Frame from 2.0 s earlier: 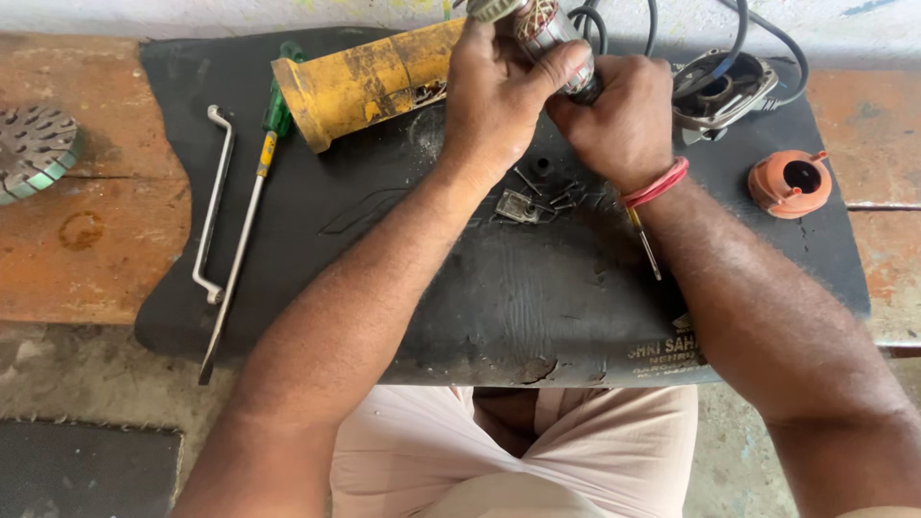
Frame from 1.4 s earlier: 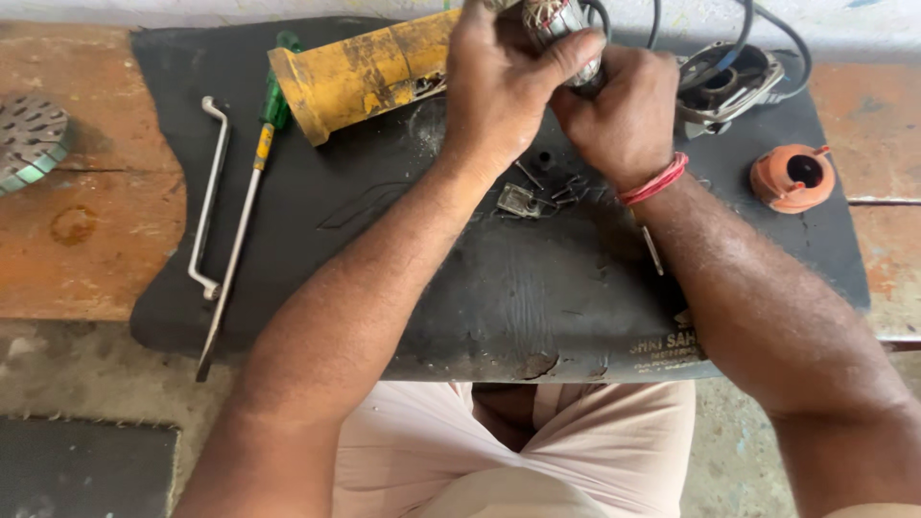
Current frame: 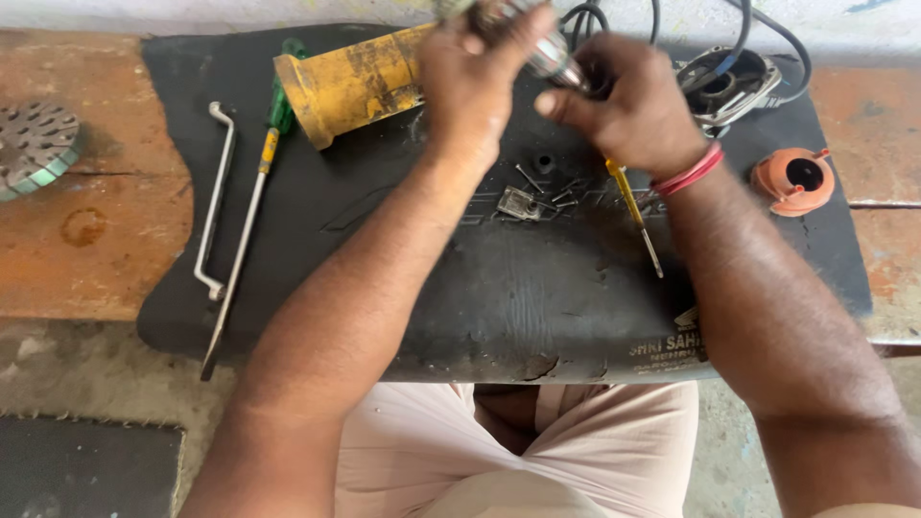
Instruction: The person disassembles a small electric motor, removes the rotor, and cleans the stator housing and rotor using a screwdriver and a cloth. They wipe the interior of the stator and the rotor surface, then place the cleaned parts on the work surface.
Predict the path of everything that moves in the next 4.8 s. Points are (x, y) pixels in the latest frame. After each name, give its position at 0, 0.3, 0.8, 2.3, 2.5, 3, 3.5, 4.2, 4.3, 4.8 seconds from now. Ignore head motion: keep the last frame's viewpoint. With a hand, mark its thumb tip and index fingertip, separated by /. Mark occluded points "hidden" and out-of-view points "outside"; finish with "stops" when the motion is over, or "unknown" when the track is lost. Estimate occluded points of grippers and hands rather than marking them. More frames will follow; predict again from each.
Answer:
motor rotor with copper windings and fan: (521, 32) (495, 31) (520, 58) (526, 27) (539, 26) (575, 58) (544, 88) (579, 99) (589, 109) (570, 96)
brown sandpaper strip: (593, 83) (629, 108) (629, 116) hidden hidden hidden hidden hidden hidden hidden
left hand: (536, 18)/(520, 19) outside/(493, 12) (506, 3)/(518, 18) (544, 48)/(543, 23) (563, 56)/(561, 27) (578, 123)/outside (527, 145)/(492, 87) (539, 55)/(515, 35) (562, 56)/(546, 28) (517, 101)/(516, 79)
right hand: (541, 110)/(568, 84) (631, 47)/(607, 44) (619, 49)/(612, 38) (518, 115)/(556, 37) (527, 105)/(561, 56) (573, 69)/(597, 34) (552, 97)/(551, 45) (532, 141)/(540, 122) (538, 145)/(544, 132) (541, 86)/(572, 60)

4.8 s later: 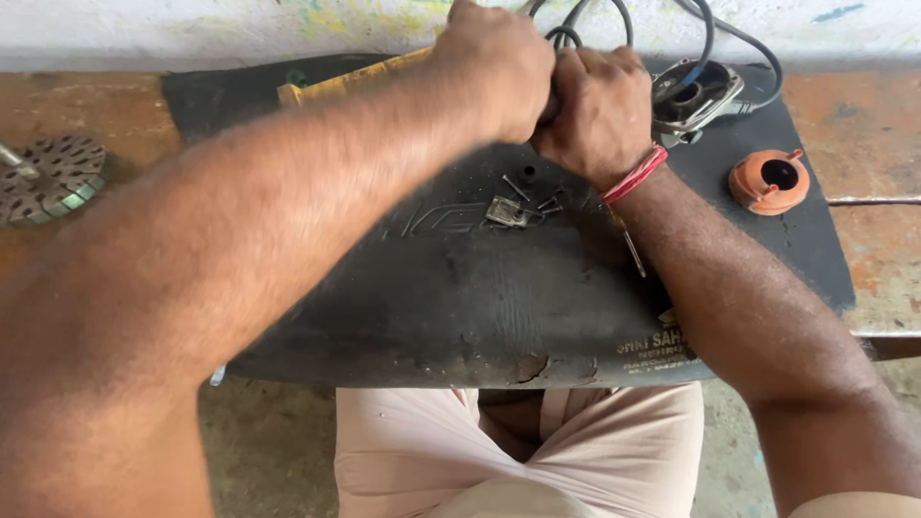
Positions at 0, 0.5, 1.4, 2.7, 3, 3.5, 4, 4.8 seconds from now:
motor rotor with copper windings and fan: (551, 104) (558, 109) (538, 106) (569, 190) (633, 229) (685, 207) stops
yellow motor housing with cord: (353, 81) (353, 81) (353, 81) (353, 81) (353, 81) (408, 81) (474, 143) (524, 197)
brown sandpaper strip: hidden hidden hidden (658, 97) (644, 92) (667, 94) (654, 137) hidden
left hand: (509, 115)/(507, 95) (496, 103)/(494, 85) (514, 155)/(504, 118) (612, 166)/(600, 171) (641, 173)/(620, 149) (369, 144)/(351, 54) (480, 134)/(476, 147) (454, 166)/(457, 146)
right hand: (530, 101)/(557, 76) (549, 89)/(569, 72) (528, 108)/(570, 87) outside/(677, 9) (664, 7)/(642, 25) outside/(654, 18) (633, 49)/(604, 53) (551, 169)/(536, 135)

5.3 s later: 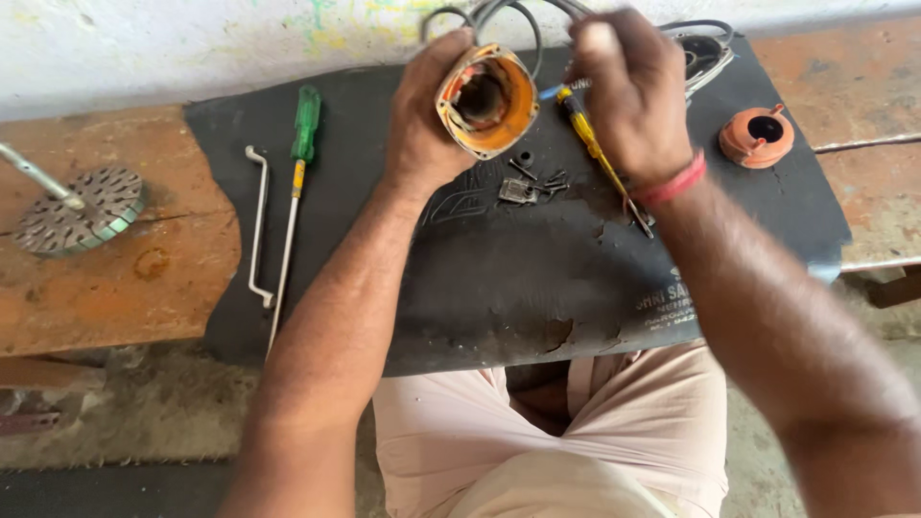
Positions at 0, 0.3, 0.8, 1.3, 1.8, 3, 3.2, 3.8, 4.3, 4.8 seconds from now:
motor rotor with copper windings and fan: (636, 213) (636, 213) (636, 213) (652, 150) (655, 124) stops
yellow-handled screwdriver: (590, 141) (590, 141) (590, 141) (590, 141) (590, 140) (652, 78) (664, 86) (661, 110) (672, 109) (672, 119)
left hand: (514, 107)/(477, 42) (511, 129)/(494, 63) (507, 132)/(479, 69) (504, 114)/(469, 56) (511, 126)/(474, 58) (525, 141)/(491, 63) (537, 136)/(487, 58) stops
right hand: (588, 26)/(574, 32) (557, 145)/(565, 138) (575, 151)/(575, 137) (630, 204)/(664, 157) (617, 197)/(620, 186) (566, 99)/(577, 95) (563, 103)/(574, 99) (568, 106)/(582, 106) (575, 115)/(599, 120) (567, 126)/(592, 129)

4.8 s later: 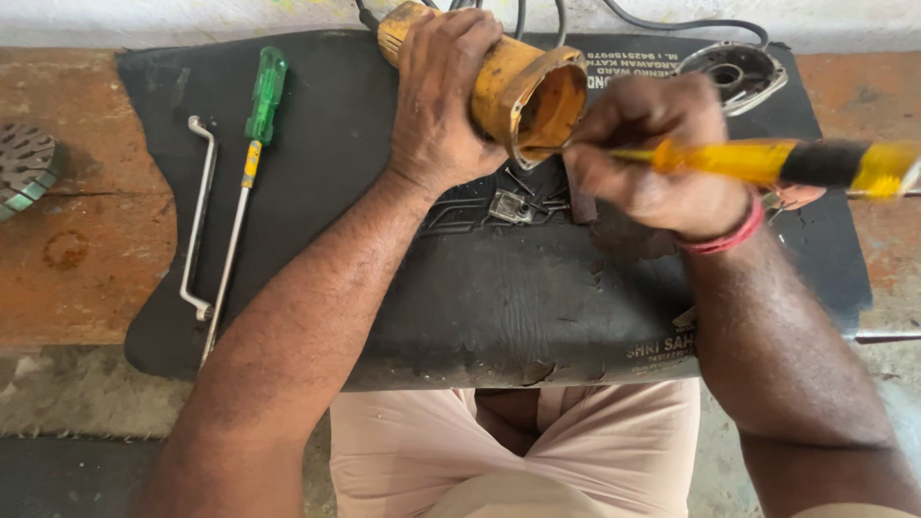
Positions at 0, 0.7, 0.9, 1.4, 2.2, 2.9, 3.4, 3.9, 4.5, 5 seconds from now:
yellow motor housing with cord: (495, 82) (476, 90) (449, 103) (427, 80) (423, 74) (422, 74) (424, 74) (420, 74) (434, 78) (422, 71)
yellow-handled screwdriver: (734, 160) (785, 120) (724, 107) (631, 128) (612, 127) (620, 122) (630, 110) (633, 106) (622, 125) (633, 115)
left hand: (543, 121)/(493, 25) (478, 150)/(511, 58) (466, 149)/(504, 81) (469, 147)/(487, 59) (477, 76)/(482, 53) (476, 76)/(483, 50) (469, 78)/(481, 47) (451, 78)/(475, 38) (403, 58)/(400, 13) (468, 146)/(484, 42)
right hand: (588, 134)/(616, 138) (640, 98)/(654, 90) (580, 127)/(583, 113) (546, 129)/(546, 109) (534, 132)/(525, 114) (536, 129)/(531, 114) (540, 126)/(535, 114) (534, 124)/(531, 110) (537, 128)/(531, 112) (540, 129)/(537, 115)

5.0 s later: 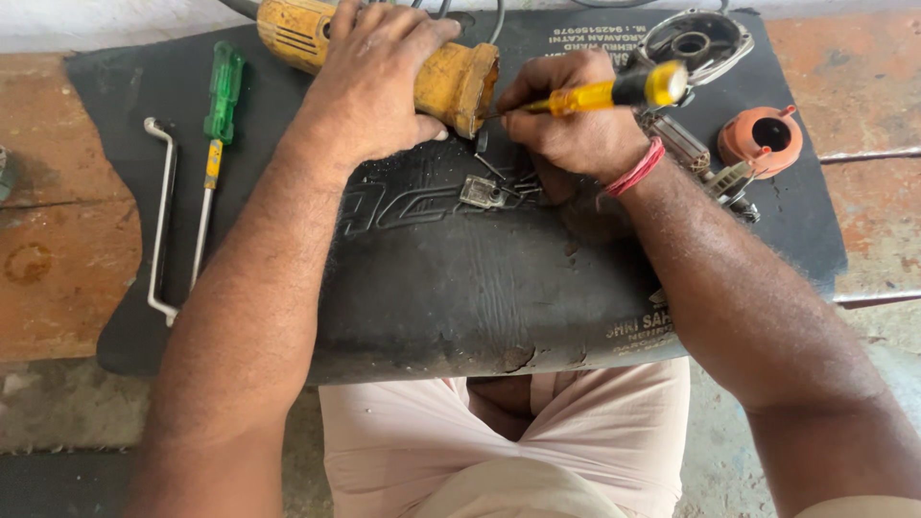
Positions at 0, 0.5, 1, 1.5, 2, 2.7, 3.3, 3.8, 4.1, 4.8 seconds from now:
yellow motor housing with cord: (386, 60) (388, 58) (417, 59) (428, 65) (436, 69) (416, 48) (403, 40) (391, 10) (387, 19) (390, 55)
yellow-handled screwdriver: (590, 96) (705, 53) (752, 142) (628, 169) (685, 100) (699, 87) (694, 78) (734, 74) (701, 78) (563, 28)
left hand: (440, 138)/(448, 27) (437, 119)/(443, 22) (468, 107)/(440, 11) (480, 112)/(456, 13) (480, 120)/(461, 18) (462, 95)/outside (453, 103)/(456, 9) (444, 69)/(483, 48) (441, 75)/(486, 48) (418, 99)/(445, 31)
right hand: (511, 115)/(507, 101) (573, 57)/(568, 57) (585, 70)/(606, 60) (529, 108)/(539, 103) (529, 114)/(534, 111) (606, 28)/(562, 39) (585, 32)/(545, 44) (606, 10)/(561, 30) (571, 32)/(553, 49) (549, 71)/(572, 50)

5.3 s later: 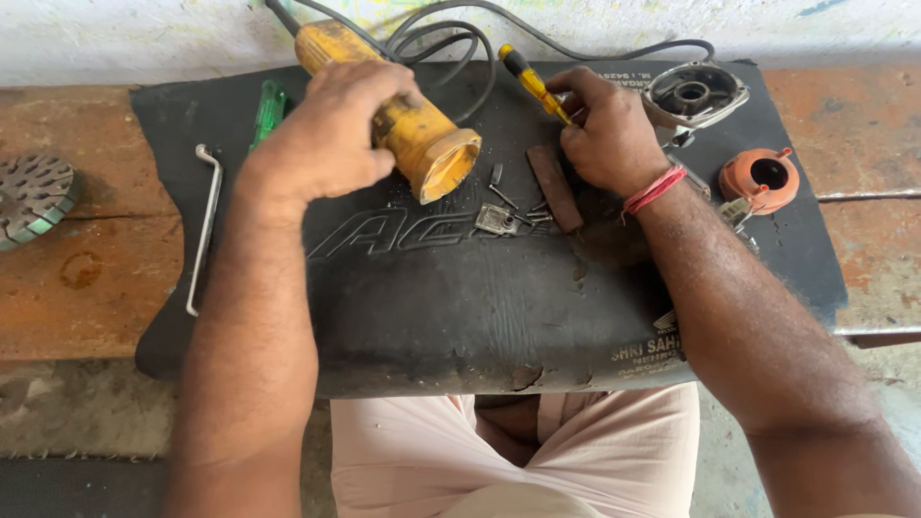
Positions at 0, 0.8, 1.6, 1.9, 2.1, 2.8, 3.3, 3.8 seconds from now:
yellow motor housing with cord: (391, 112) (355, 140) (355, 140) (355, 140) (355, 140) (355, 140) (355, 140) (343, 120)
slotted metal disc on a shaft: (30, 197) (30, 197) (70, 145) (347, 137) (400, 142) (499, 210) (496, 172) (487, 154)
small metal plate and screws: (501, 219) (501, 219) (501, 219) (488, 208) (499, 200) (541, 194) stops
left hand: (392, 149)/(414, 91) (319, 159)/(318, 101) (4, 39)/outside outside (303, 0)/(315, 4) (441, 104)/(449, 102) (419, 178)/(404, 135) (419, 199)/(384, 154)
right hand: (573, 123)/(555, 83) (496, 169)/(507, 154) (510, 148)/(538, 105) (480, 249)/(466, 199) (496, 217)/(488, 195) (560, 185)/(530, 150) (528, 132)/(514, 113) (532, 115)/(511, 81)

